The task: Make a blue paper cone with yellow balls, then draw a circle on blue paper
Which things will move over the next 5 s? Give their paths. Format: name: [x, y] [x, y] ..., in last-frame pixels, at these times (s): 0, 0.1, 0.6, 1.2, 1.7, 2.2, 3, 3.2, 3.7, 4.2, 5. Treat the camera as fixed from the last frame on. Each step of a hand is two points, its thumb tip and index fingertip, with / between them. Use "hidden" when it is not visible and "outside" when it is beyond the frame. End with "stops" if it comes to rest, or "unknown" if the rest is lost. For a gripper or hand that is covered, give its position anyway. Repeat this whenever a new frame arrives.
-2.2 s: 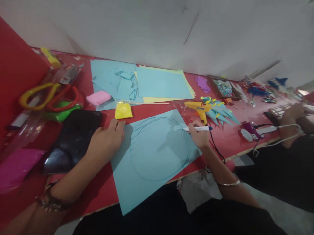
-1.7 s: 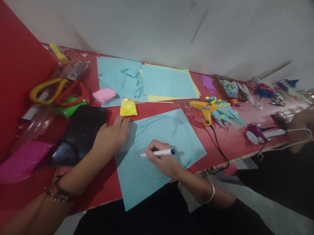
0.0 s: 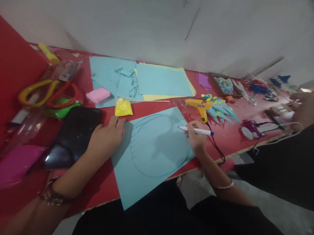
white marker with blue end: [196, 131] [182, 138] [151, 164] [183, 141] [202, 131] [157, 164] [192, 140] [202, 137] [210, 136] [204, 138] [151, 156]
left hand: [123, 128]/[122, 122] [123, 128]/[122, 123] [123, 128]/[123, 125] [123, 128]/[123, 124] [124, 128]/[123, 124] [123, 128]/[123, 123] [124, 128]/[121, 121] [123, 127]/[121, 121] [123, 130]/[121, 122] [136, 184]/[152, 176] [126, 126]/[129, 123]
right hand: [187, 125]/[186, 130] [171, 134]/[173, 140] [139, 160]/[146, 165] [173, 136]/[178, 142] [194, 127]/[197, 133] [143, 162]/[151, 167] [183, 136]/[187, 142] [193, 132]/[196, 139] [201, 130]/[202, 136] [193, 132]/[194, 138] [139, 157]/[148, 161]

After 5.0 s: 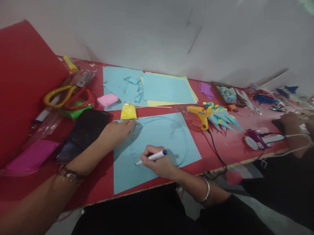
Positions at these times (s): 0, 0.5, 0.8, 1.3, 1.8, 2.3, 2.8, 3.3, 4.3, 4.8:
white marker with blue end: [152, 157] [158, 158] [174, 151] [198, 145] [207, 148] [160, 163] [176, 161] [201, 151] [169, 167] [187, 158]
right hand: [141, 158]/[149, 162] [148, 156]/[155, 160] [164, 149]/[171, 154] [188, 141]/[194, 148] [193, 142]/[195, 149] [148, 162]/[156, 168] [164, 157]/[171, 163] [190, 146]/[196, 153] [159, 166]/[165, 172] [176, 155]/[182, 161]

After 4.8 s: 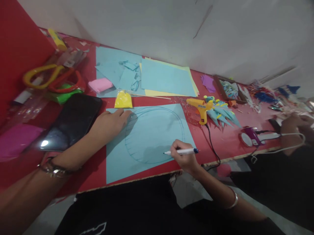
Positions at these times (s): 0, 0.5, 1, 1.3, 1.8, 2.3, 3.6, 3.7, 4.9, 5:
white marker with blue end: [182, 151] [199, 145] [203, 140] [189, 134] [151, 109] [148, 110] [152, 143] [153, 148] [149, 102] [149, 101]
right hand: [170, 147]/[176, 154] [189, 143]/[193, 149] [192, 138]/[192, 143] [178, 132]/[176, 135] [142, 105]/[144, 112] [138, 106]/[142, 113] [142, 144]/[146, 148] [143, 148]/[147, 153] [139, 103]/[145, 108] [138, 103]/[145, 107]

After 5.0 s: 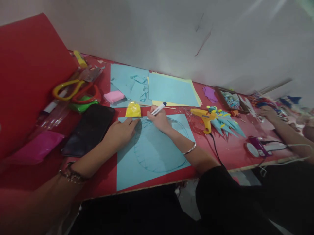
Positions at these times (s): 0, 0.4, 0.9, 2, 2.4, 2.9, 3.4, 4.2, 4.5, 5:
white marker with blue end: [157, 110] [155, 112] [161, 134] [169, 134] [162, 111] [160, 113] [169, 137] [180, 153] [182, 139] [169, 136]
left hand: [133, 128]/[138, 119] [134, 127]/[138, 120] [133, 128]/[138, 120] [133, 128]/[138, 120] [133, 127]/[138, 120] [133, 127]/[138, 119] [133, 127]/[138, 120] [137, 126]/[139, 120] [115, 107]/[147, 111] [117, 117]/[148, 114]
right hand: [147, 112]/[153, 116] [146, 114]/[153, 118] [149, 135]/[157, 139] [154, 139]/[159, 141] [152, 112]/[158, 116] [151, 115]/[157, 119] [157, 139]/[165, 142] [164, 157]/[173, 163] [165, 135]/[160, 142] [143, 134]/[146, 141]

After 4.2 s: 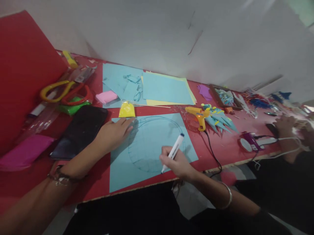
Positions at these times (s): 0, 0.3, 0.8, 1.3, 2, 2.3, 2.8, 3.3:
white marker with blue end: [173, 152] [171, 138] [158, 136] [158, 132] [160, 143] [156, 144] [141, 144] [141, 153]
left hand: [130, 127]/[133, 120] [101, 108]/[138, 111] [103, 119]/[138, 114] [147, 144]/[149, 124] [94, 157]/[128, 114] [138, 158]/[145, 128] [134, 144]/[135, 151] [137, 149]/[143, 152]
right hand: [158, 157]/[167, 163] [153, 135]/[150, 142] [131, 135]/[135, 141] [137, 129]/[138, 131] [148, 134]/[147, 143] [142, 139]/[145, 146] [144, 147]/[143, 140] [138, 166]/[142, 157]

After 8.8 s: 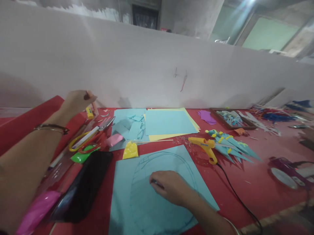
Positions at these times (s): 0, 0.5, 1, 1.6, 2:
orange marker: [92, 101] [169, 199] outside [167, 152] [166, 148]
left hand: [97, 97]/[91, 103] [169, 195]/[166, 190] outside [141, 170]/[143, 168] [140, 169]/[146, 160]
right hand: [154, 185]/[150, 185] [152, 195]/[156, 193] outside [158, 149]/[163, 154] [157, 147]/[162, 151]

